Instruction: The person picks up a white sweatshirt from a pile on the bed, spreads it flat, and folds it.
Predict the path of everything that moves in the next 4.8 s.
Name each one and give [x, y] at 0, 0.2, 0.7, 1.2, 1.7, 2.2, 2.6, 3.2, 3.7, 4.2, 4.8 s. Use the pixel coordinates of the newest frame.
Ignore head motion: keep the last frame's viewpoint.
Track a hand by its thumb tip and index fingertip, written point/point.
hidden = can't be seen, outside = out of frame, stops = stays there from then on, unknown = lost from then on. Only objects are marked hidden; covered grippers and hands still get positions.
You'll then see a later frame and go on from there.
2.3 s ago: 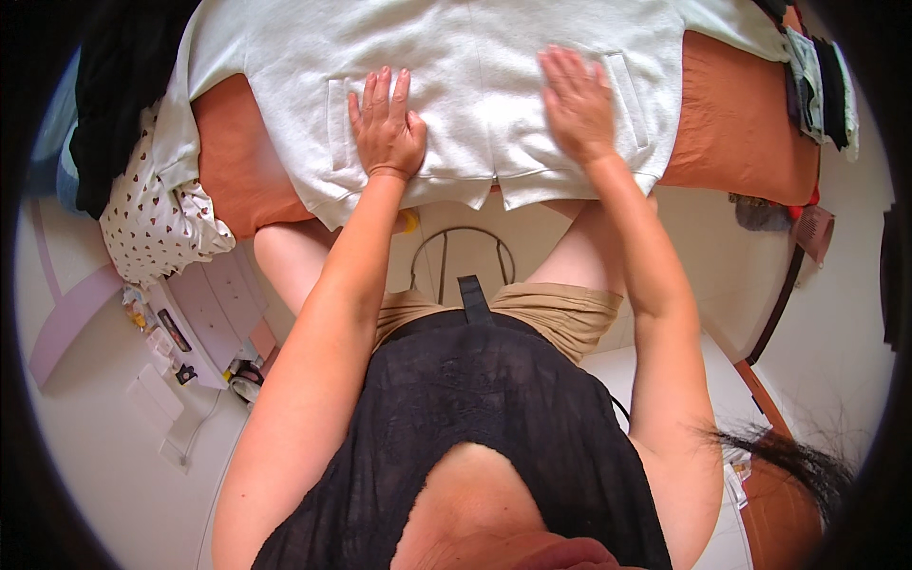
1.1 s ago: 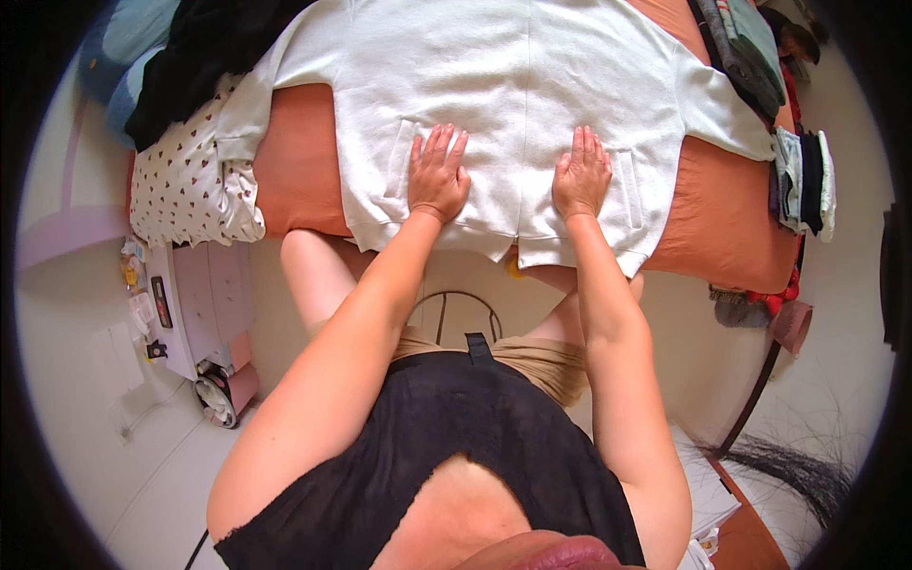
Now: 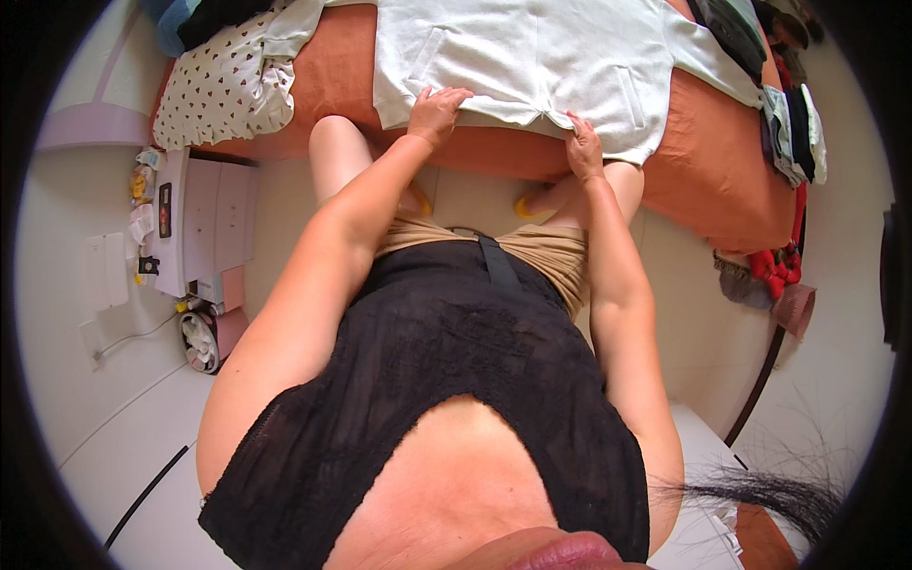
white sweatshirt: [530, 36] [532, 40] [537, 48] [531, 50] [529, 53] [529, 54] [531, 50] [527, 45] [526, 37] [526, 24] [541, 38]
left hand: [453, 107]/[470, 94] [450, 110]/[465, 96] [473, 123]/[478, 108] [519, 105]/[529, 109] [516, 106]/[528, 111] [516, 108]/[529, 114] [516, 109]/[527, 115] [518, 103]/[528, 97] [518, 107]/[527, 118] [528, 121]/[526, 119] [401, 96]/[387, 100]
right hand: [566, 128]/[560, 112] [563, 127]/[556, 113] [568, 135]/[565, 121] [571, 136]/[565, 114] [540, 116]/[545, 107] [539, 114]/[541, 110] [538, 113]/[542, 110] [541, 91]/[541, 90] [542, 91]/[541, 90] [532, 102]/[536, 103] [657, 146]/[667, 148]

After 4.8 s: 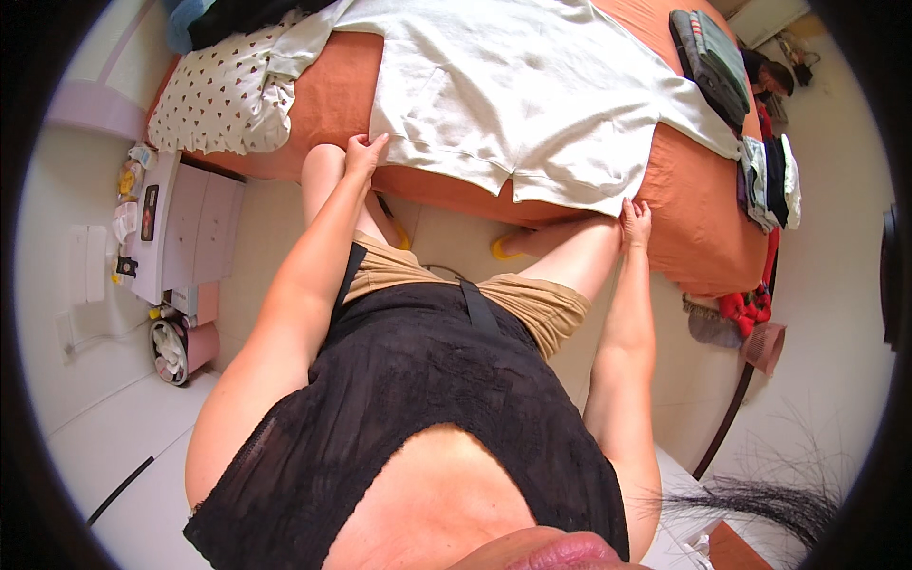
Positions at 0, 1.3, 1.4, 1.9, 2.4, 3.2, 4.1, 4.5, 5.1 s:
white sweatshirt: [527, 88] [507, 106] [517, 107] [551, 106] [553, 114] [579, 149] [582, 200] [585, 181] [532, 117]
left hand: [388, 134]/[373, 136] [395, 164]/[390, 154] [422, 157]/[414, 146] [483, 217]/[485, 208] [427, 131]/[423, 109] [518, 293]/[537, 281] [597, 205]/[603, 155] [586, 223]/[590, 205] [328, 39]/[324, 30]
right hand: [627, 196]/[637, 198] [614, 194]/[626, 182] [569, 173]/[578, 156] [497, 160]/[508, 130] [539, 220]/[547, 186] [563, 191]/[564, 181] [468, 302]/[451, 294] [444, 320]/[432, 298] [713, 252]/[718, 240]

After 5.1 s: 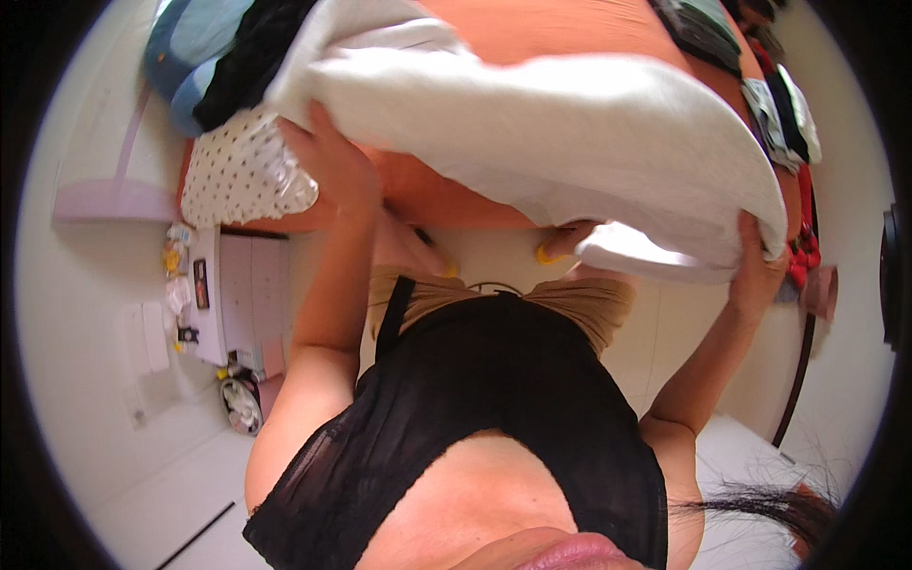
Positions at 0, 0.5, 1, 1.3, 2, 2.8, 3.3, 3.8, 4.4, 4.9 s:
white sweatshirt: [534, 128] [500, 190] [513, 177] [485, 102] [523, 72] [528, 80] [528, 104] [552, 102] [553, 94] [534, 122]
left hand: [329, 102]/[323, 92] [404, 161]/[398, 147] [375, 188]/[368, 174] [223, 112]/[224, 108] outside [429, 122]/[411, 129] [402, 178]/[408, 180] [469, 134]/[460, 110] [484, 129]/[479, 104] [484, 127]/[479, 103]
right hand: [748, 218]/[751, 203] [715, 198]/[710, 175] [758, 190]/[755, 175] [805, 158]/[806, 149] [773, 7]/[782, 6] [642, 167]/[650, 166] [658, 209]/[664, 206] [675, 172]/[684, 179] [794, 124]/[788, 118] [667, 81]/[672, 76]

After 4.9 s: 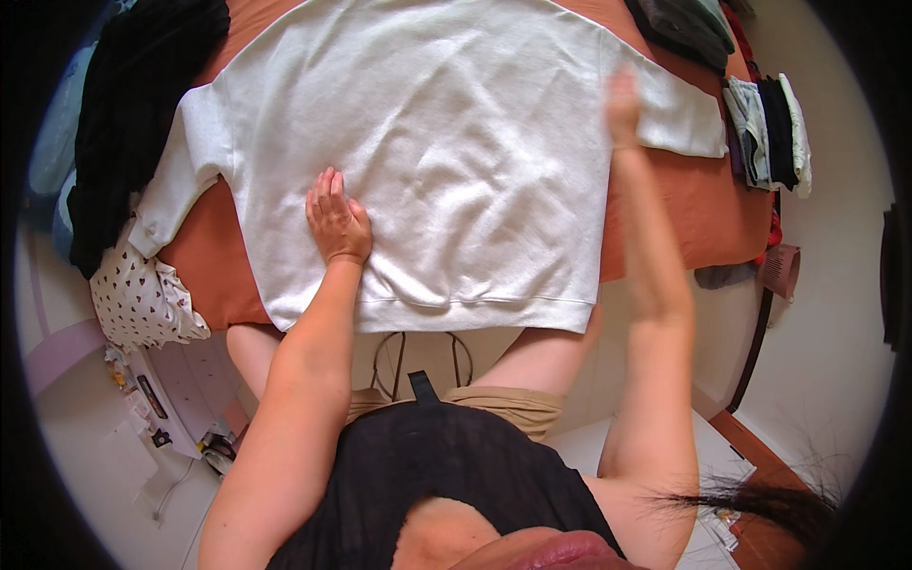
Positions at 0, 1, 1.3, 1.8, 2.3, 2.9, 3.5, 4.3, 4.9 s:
white sweatshirt: [435, 157] [435, 157] [435, 157] [435, 157] [435, 157] [435, 157] [435, 157] [435, 157] [386, 141]
left hand: [354, 202]/[341, 172] [355, 215]/[341, 182] [359, 215]/[345, 182] [356, 209]/[342, 177] [356, 205]/[342, 173] [357, 203]/[344, 172] [369, 199]/[351, 169] [295, 169]/[273, 142] [200, 150]/[189, 157]
right hand: [613, 87]/[621, 78] [391, 88]/[383, 58] [432, 7]/outside [413, 109]/[425, 72] [566, 165]/[587, 138] [554, 221]/[571, 189] [418, 173]/[420, 138] [427, 171]/[424, 136] [427, 177]/[424, 141]

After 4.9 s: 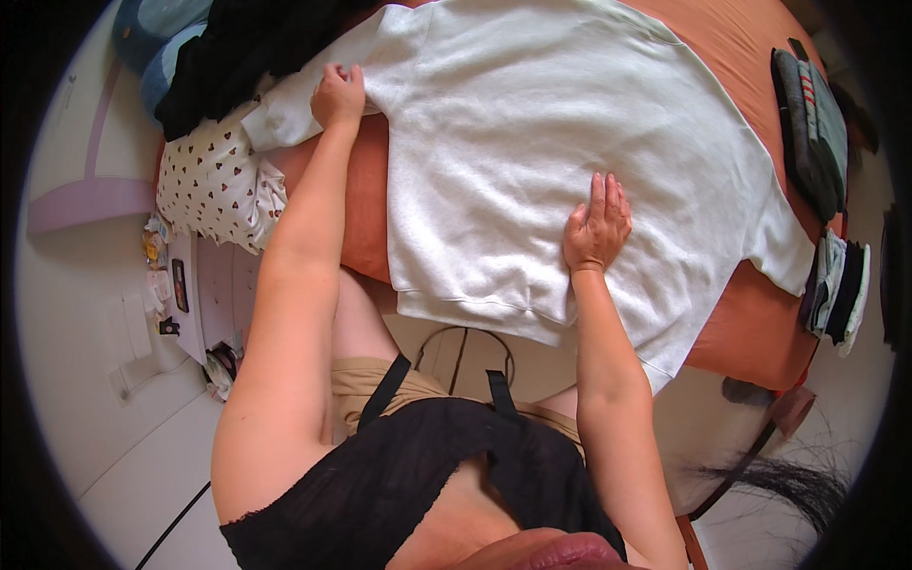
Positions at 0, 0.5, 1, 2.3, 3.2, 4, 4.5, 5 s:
white sweatshirt: [556, 154] [557, 154] [556, 155] [553, 161] [553, 161] [570, 168] [574, 171] [564, 184]
left hand: [358, 66]/[341, 67] [352, 65]/[329, 61] [365, 23]/[363, 8] [407, 138]/[394, 101] [293, 146]/[289, 148] [641, 7]/outside [433, 232]/[403, 197] [422, 274]/[392, 253]
right hand: [583, 207]/[598, 176] [583, 208]/[598, 176] [584, 210]/[599, 177] [585, 207]/[598, 176] [591, 207]/[603, 174] [588, 202]/[601, 171] [587, 203]/[602, 173] [674, 107]/[675, 99]

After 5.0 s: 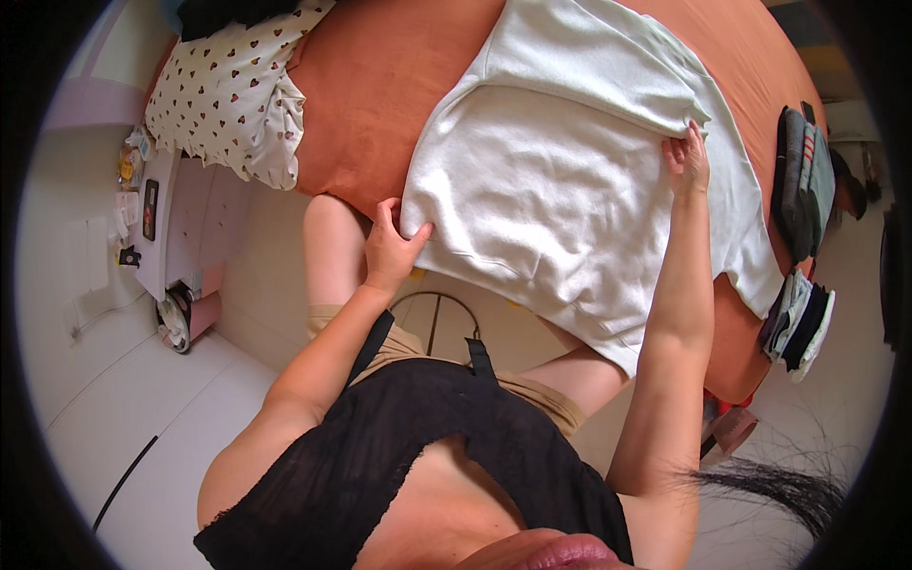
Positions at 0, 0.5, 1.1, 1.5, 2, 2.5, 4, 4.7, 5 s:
white sweatshirt: [577, 171] [616, 175] [625, 184] [627, 188] [620, 196] stops
left hand: [428, 227]/[399, 201] [477, 262]/[492, 213] [513, 293]/[545, 241] [519, 290]/[543, 241] [552, 247]/[564, 219] [520, 224]/[547, 194] [518, 215]/[547, 192] [520, 210]/[547, 188] [523, 197]/[546, 174]
right hand: [689, 130]/[690, 123] [783, 146]/[787, 137] [795, 194]/[801, 186] [779, 211]/[786, 201] [715, 176]/[728, 160] [562, 74]/[566, 45] [566, 89]/[577, 59] [568, 81]/[586, 61] [538, 177]/[557, 149]

